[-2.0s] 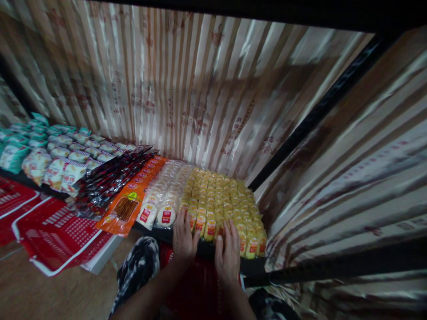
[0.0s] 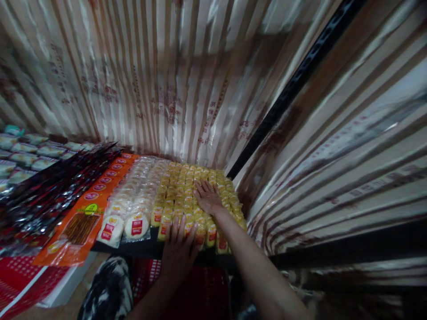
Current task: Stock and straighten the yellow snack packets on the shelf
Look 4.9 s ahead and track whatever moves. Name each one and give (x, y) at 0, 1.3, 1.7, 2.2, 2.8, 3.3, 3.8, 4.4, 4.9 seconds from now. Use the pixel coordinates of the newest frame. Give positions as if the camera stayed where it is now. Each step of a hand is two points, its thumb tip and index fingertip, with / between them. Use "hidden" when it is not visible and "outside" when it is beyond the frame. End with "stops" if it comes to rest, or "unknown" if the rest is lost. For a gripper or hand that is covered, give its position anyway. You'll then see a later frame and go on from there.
small yellow snack packet: hidden hidden hidden (166, 215) (166, 222) (167, 223) (163, 230) (165, 231) (167, 228)
left hand: (198, 242)/(197, 226) (175, 230)/(159, 216) (175, 231)/(160, 218) (175, 231)/(157, 218) (174, 230)/(155, 218) (173, 231)/(155, 218) (163, 250)/(152, 231) (152, 267)/(158, 246) (156, 257)/(162, 239)
right hand: (195, 191)/(197, 183) (158, 189)/(162, 177) (163, 190)/(165, 180) (160, 192)/(165, 180) (158, 197)/(165, 180) (163, 186)/(165, 174) (181, 191)/(180, 183) (163, 255)/(162, 241) (163, 258)/(158, 240)

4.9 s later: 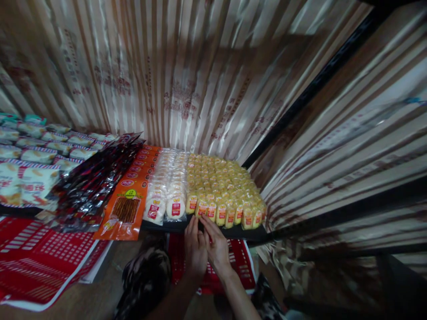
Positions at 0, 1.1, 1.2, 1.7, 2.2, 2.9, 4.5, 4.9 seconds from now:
white rice cracker packet: (155, 210) (155, 210) (155, 210) (155, 210) (155, 210) (155, 210) (158, 198) (159, 199)
left hand: (197, 232)/(198, 219) (206, 225)/(205, 215) (207, 225)/(205, 215) (208, 225)/(209, 216) (197, 222)/(198, 208) (200, 227)/(203, 215) (161, 143)/(161, 144) (164, 145)/(164, 145)
right hand: (206, 232)/(198, 218) (227, 230)/(226, 218) (228, 230)/(227, 218) (231, 229)/(235, 215) (215, 231)/(213, 217) (212, 231)/(212, 216) (146, 204)/(140, 196) (148, 203)/(142, 195)

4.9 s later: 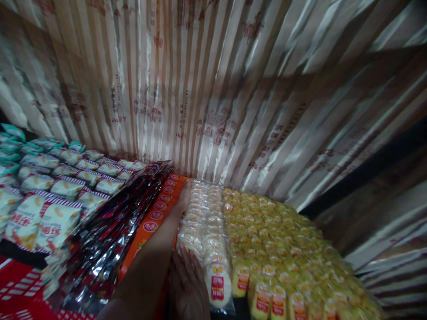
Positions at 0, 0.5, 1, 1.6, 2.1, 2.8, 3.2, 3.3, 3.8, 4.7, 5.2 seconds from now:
white rice cracker packet: (189, 267) hidden hidden (185, 284) (185, 280) (185, 278) (185, 278) (186, 278) (181, 271) stops
right hand: (174, 274)/(166, 257) (177, 274)/(170, 256) (174, 275)/(168, 262) (202, 302)/(198, 280) outside/(211, 295) outside/(211, 298) outside/(215, 297) outside/(215, 298) outside/(215, 308) unknown

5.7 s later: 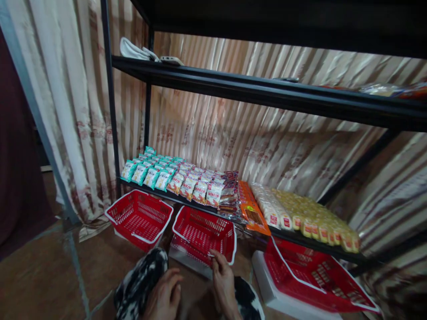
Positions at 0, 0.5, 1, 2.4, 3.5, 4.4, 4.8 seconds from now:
left hand: (177, 288)/(184, 282) (152, 257)/(156, 256) (143, 248)/(148, 248) (199, 205)/(204, 197) (200, 207)/(208, 196) (188, 194)/(192, 187) (179, 187)/(183, 182)
right hand: (216, 261)/(212, 256) (195, 231)/(191, 227) (206, 212)/(205, 205) (212, 198)/(210, 191) (216, 193)/(213, 186) (197, 194)/(196, 185) (189, 191)/(185, 181)

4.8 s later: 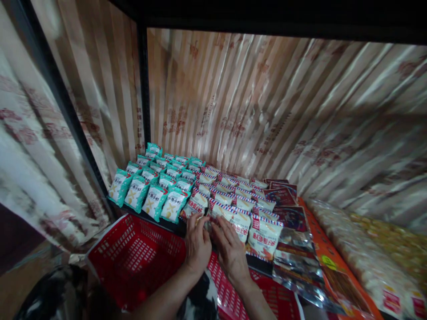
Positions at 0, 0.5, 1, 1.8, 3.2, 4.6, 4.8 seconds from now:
left hand: (200, 231)/(209, 219) (174, 238)/(185, 222) (167, 237)/(181, 225) (143, 224)/(156, 206) (151, 214)/(158, 203) (201, 236)/(212, 223) (216, 234)/(224, 220)
right hand: (221, 240)/(213, 223) (194, 220)/(192, 211) (190, 215)/(191, 208) (169, 219)/(166, 206) (165, 217)/(162, 203) (238, 242)/(256, 235) (239, 239)/(257, 231)

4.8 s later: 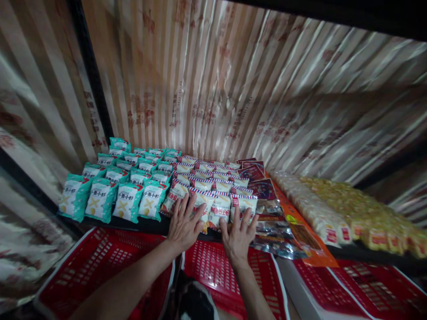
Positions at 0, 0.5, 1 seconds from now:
left hand: (200, 221)/(206, 205) (207, 216)/(211, 200) unknown

